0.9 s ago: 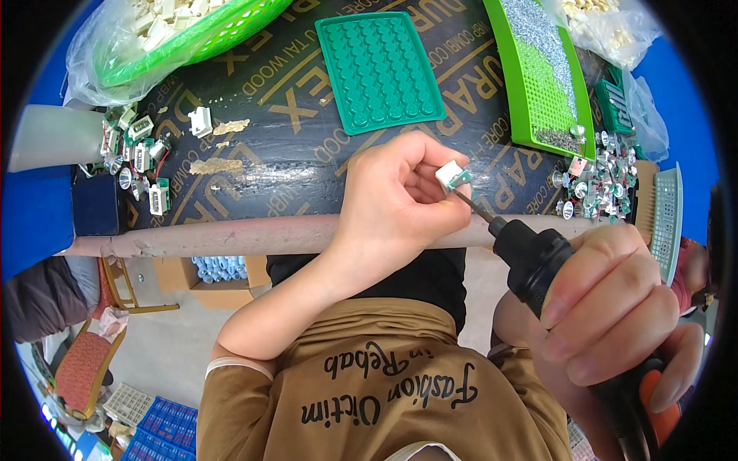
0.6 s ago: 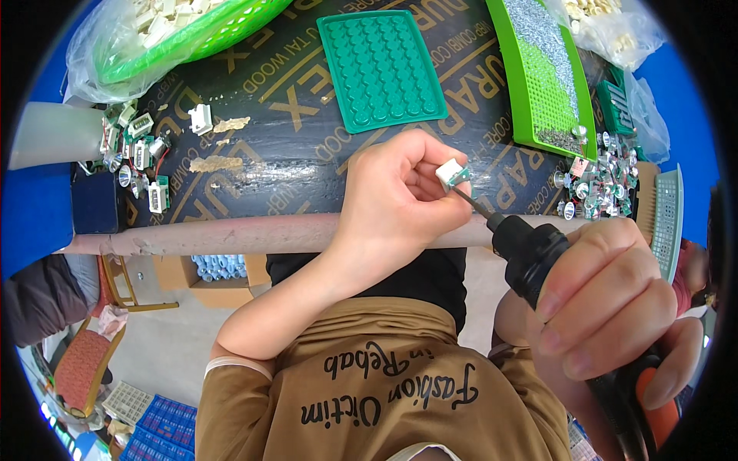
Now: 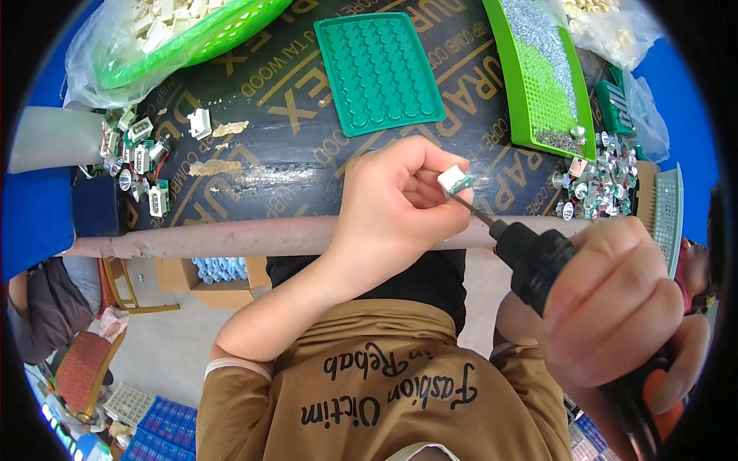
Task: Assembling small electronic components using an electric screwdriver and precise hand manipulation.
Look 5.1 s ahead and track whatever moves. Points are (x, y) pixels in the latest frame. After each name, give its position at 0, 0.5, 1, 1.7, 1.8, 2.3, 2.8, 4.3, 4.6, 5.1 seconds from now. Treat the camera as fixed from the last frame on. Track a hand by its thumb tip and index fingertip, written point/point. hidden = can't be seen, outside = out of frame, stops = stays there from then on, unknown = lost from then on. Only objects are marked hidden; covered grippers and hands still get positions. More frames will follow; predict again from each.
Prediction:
black and orange electric screwdriver: (573, 300) (655, 82) (621, 56) (648, 81) (654, 108) (599, 292) (593, 285) (588, 287) (577, 282) (571, 276)
small green circuit board with white housing: (455, 181) (446, 167) (444, 162) (450, 169) (447, 166) (447, 168) (450, 172) (448, 178) stops
left hand: (463, 199)/(461, 167) (452, 175)/(447, 153) (449, 170)/(455, 147) (446, 176)/(445, 147) (450, 173)/(450, 146) (452, 175)/(457, 148) (453, 182)/(461, 154) (448, 190)/(456, 161) stops

